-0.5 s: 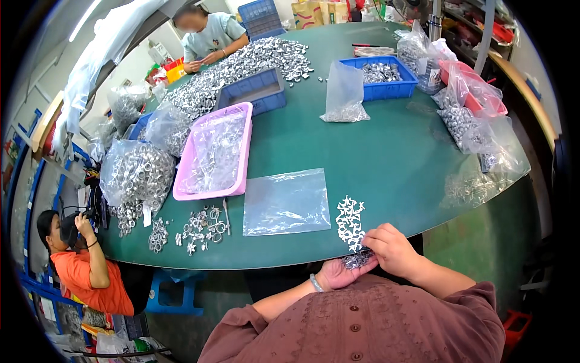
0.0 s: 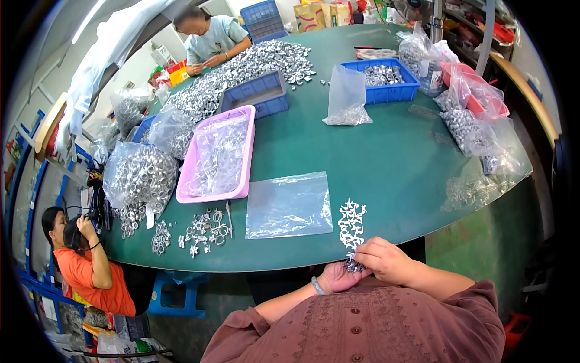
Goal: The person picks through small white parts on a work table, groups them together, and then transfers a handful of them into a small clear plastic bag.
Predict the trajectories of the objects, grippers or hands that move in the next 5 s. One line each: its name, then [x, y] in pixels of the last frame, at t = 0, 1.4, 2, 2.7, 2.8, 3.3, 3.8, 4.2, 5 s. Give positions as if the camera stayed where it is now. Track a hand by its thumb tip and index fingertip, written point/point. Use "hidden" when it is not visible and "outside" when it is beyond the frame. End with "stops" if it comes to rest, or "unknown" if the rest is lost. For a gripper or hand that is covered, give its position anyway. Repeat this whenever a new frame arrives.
handful of small white metal parts: [353, 241] [353, 261] [352, 265] [351, 265] [349, 265] [354, 263] [358, 253] [355, 255] [349, 264]
right hand: [367, 267]/[355, 257] [347, 241]/[343, 223] [350, 257]/[343, 246] [356, 263]/[348, 253] [357, 267]/[348, 258] [356, 246]/[348, 229] [371, 240]/[361, 230] [370, 261]/[364, 251] [359, 264]/[346, 252]

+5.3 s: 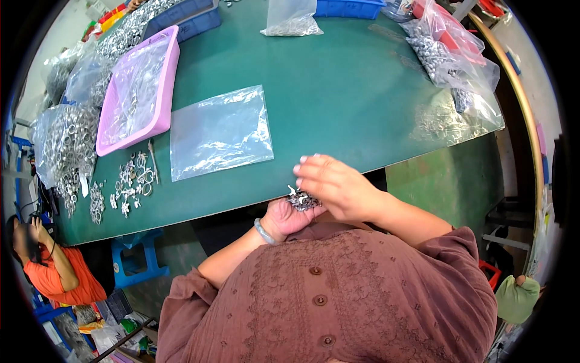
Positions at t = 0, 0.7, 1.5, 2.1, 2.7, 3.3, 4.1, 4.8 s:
handful of small white metal parts: [302, 200] [298, 201] [302, 201] [304, 210] [276, 215] [241, 156] [275, 100] [268, 62]
small clear zip bag: [221, 133] [221, 133] [221, 133] [221, 133] [221, 132] [246, 92] [259, 87] [258, 36]
clear bag partly filled with silver parts: [291, 18] [291, 18] [291, 18] [291, 18] [291, 18] [291, 18] [291, 18] [279, 6]
left hand: [291, 176]/[311, 170] [292, 178]/[307, 176] [288, 175]/[310, 173] [299, 189]/[320, 192] [261, 197]/[284, 193] [222, 135]/[241, 122] [238, 59]/[252, 68] [234, 13]/[232, 13]
right hand: [315, 197]/[300, 182] [308, 205]/[292, 188] [325, 204]/[314, 193] [319, 169]/[311, 159] [261, 108]/[259, 104] [253, 115]/[265, 120] [254, 52]/[258, 72] [290, 0]/[297, 6]

